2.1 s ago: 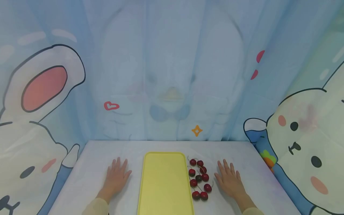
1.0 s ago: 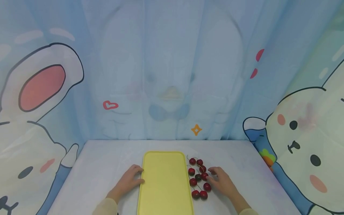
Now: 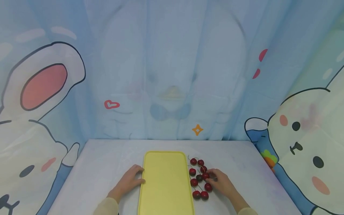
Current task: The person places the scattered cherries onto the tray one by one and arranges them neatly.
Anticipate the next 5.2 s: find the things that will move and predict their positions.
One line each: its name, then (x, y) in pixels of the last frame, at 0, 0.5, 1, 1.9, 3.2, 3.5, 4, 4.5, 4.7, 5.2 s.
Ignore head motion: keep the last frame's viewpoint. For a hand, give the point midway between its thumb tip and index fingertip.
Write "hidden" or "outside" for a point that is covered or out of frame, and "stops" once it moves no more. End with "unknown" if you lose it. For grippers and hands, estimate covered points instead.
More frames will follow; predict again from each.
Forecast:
red cherry: (206, 176) (207, 174) (197, 162) (165, 160) (155, 162) stops
right hand: (214, 174) (215, 172) (203, 160) (175, 158) (165, 158) (166, 158) (178, 156) (199, 158) (206, 158) (213, 164)

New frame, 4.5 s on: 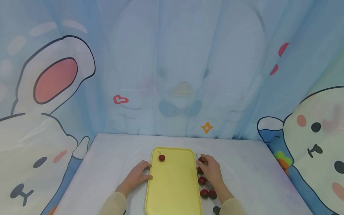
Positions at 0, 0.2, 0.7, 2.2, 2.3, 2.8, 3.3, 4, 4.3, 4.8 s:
red cherry: (212, 168) (212, 168) (212, 168) (198, 157) (194, 157) (180, 156) (175, 157) stops
right hand: (208, 156) (215, 157) (223, 163) (207, 155) (203, 154) (190, 153) (185, 154) (184, 154) (189, 153) (209, 154)

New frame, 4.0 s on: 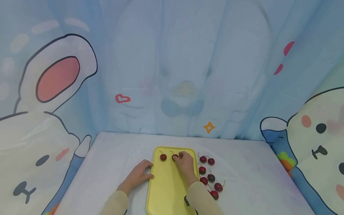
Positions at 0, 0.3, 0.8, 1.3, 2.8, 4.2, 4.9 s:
red cherry: (211, 161) (211, 161) (211, 161) (211, 161) (205, 154) (187, 157) (186, 158)
right hand: (186, 154) (191, 152) (211, 154) (223, 159) (214, 152) (197, 154) (198, 153)

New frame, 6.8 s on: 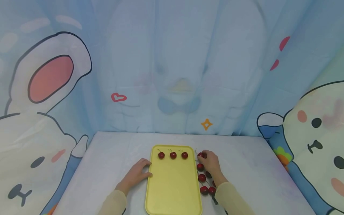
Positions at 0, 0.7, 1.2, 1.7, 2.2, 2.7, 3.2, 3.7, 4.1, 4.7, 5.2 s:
red cherry: (201, 155) (188, 153) (169, 162) (163, 166) stops
right hand: (209, 153) (196, 151) (178, 161) (172, 165) (171, 164) (179, 162) (205, 165) (223, 173) (226, 176) (226, 180) (227, 177)

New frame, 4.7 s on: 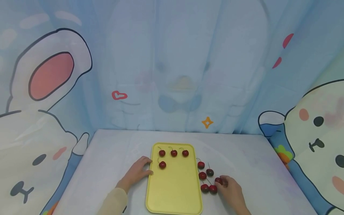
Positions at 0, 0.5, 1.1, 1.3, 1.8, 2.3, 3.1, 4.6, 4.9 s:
red cherry: (218, 181) (219, 177) (202, 163) (194, 161) (179, 163) (176, 166) stops
right hand: (226, 178) (227, 175) (210, 161) (202, 159) (187, 161) (184, 164) (189, 162) (219, 169) (219, 169)

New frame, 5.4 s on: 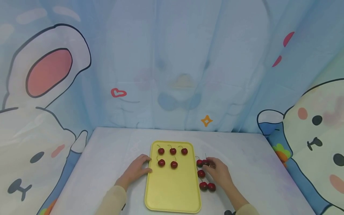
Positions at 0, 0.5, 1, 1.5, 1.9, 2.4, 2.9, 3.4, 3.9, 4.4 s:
dark red cherry: (205, 162) (192, 162) (187, 164) stops
right hand: (214, 160) (201, 160) (195, 162) (195, 161) (197, 161) (212, 163) (221, 175) (220, 183) (219, 183) (221, 178)

